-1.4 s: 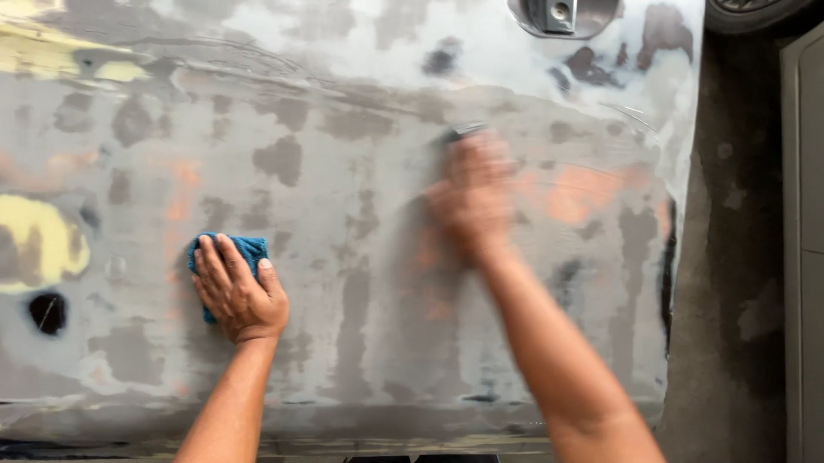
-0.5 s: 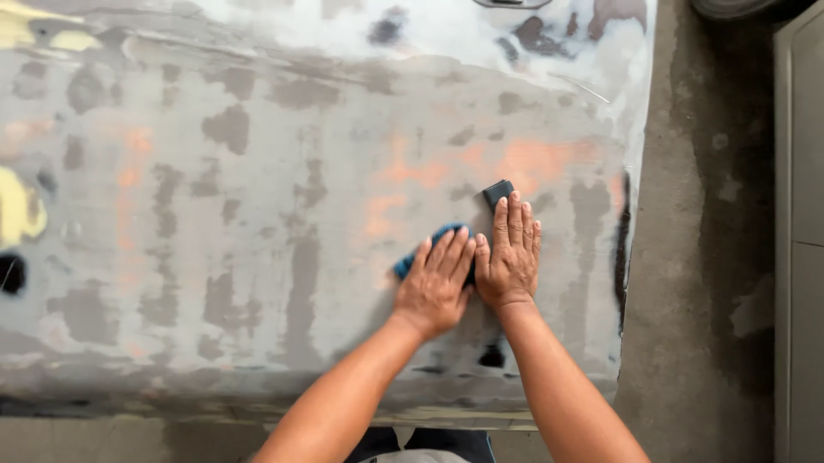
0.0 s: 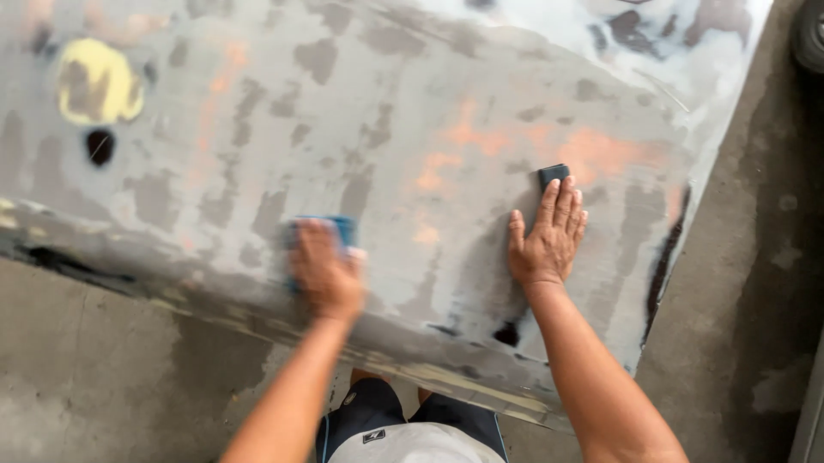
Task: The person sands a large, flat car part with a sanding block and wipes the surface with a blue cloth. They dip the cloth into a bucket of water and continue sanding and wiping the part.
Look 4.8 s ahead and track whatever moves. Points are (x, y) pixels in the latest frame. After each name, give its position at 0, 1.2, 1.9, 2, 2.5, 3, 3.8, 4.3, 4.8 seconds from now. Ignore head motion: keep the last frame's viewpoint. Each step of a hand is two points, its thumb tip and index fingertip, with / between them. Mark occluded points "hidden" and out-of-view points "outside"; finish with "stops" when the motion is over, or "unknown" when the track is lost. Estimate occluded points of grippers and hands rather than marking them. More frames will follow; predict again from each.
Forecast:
blue cloth: (322, 247) (42, 218) (109, 219) (146, 215) (94, 139) (85, 136) (167, 95) (177, 84) (181, 75)
dark sanding block: (555, 188) (276, 281) (378, 285) (309, 234) (431, 177) (356, 145) (367, 99) (427, 101) (448, 111)
left hand: (355, 248)/(322, 219) (70, 213)/(27, 187) (151, 226)/(133, 187) (178, 233)/(174, 191) (135, 143)/(104, 105) (129, 138)/(98, 101) (211, 106)/(183, 64) (223, 99)/(197, 51) (225, 94)/(199, 46)
right hand: (513, 214)/(556, 181) (260, 307)/(270, 273) (347, 278)/(393, 276) (277, 242)/(320, 221) (393, 174)/(439, 170) (325, 172)/(358, 141) (332, 122)/(366, 96) (381, 110)/(430, 99) (410, 117)/(449, 105)

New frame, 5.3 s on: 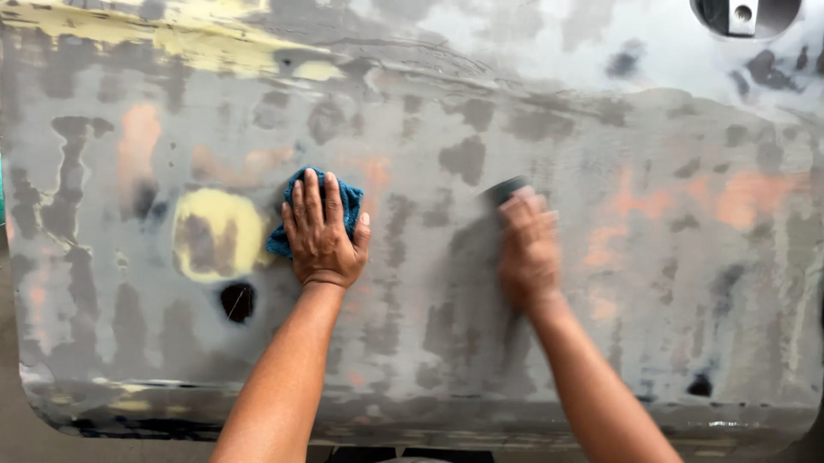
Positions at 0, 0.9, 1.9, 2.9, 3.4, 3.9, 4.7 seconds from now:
dark sanding block: (512, 202) (432, 117) (565, 161) (362, 181) (407, 88) (674, 151) (492, 159)
left hand: (362, 213)/(325, 173) (349, 211)/(316, 169) (350, 207)/(315, 168) (352, 210)/(320, 169) (347, 206)/(316, 166) (344, 206)/(313, 166) (351, 214)/(321, 174)
right hand: (512, 231)/(509, 205) (402, 170)/(421, 116) (521, 193)/(549, 161) (363, 224)/(358, 179) (391, 137)/(401, 84) (616, 162)/(673, 141) (455, 217)/(483, 163)

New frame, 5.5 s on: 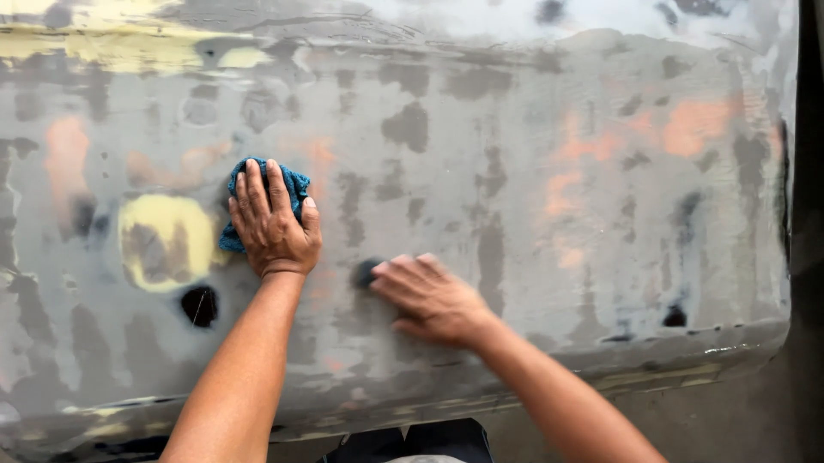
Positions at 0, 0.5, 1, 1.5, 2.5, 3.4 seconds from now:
blue cloth: (265, 203) (267, 217) (427, 250) (402, 205) (398, 197) (402, 198)
dark sanding block: (381, 278) (619, 180) (578, 214) (491, 293) (545, 86) (513, 252)
left hand: (309, 200)/(269, 161) (316, 203)/(268, 170) (460, 269)/(452, 224) (442, 195)/(399, 164) stops
right hand: (393, 324)/(378, 274) (569, 202)/(621, 176) (541, 242)/(579, 210) (512, 339)/(490, 295) (524, 123)/(535, 92) (520, 298)/(515, 248)

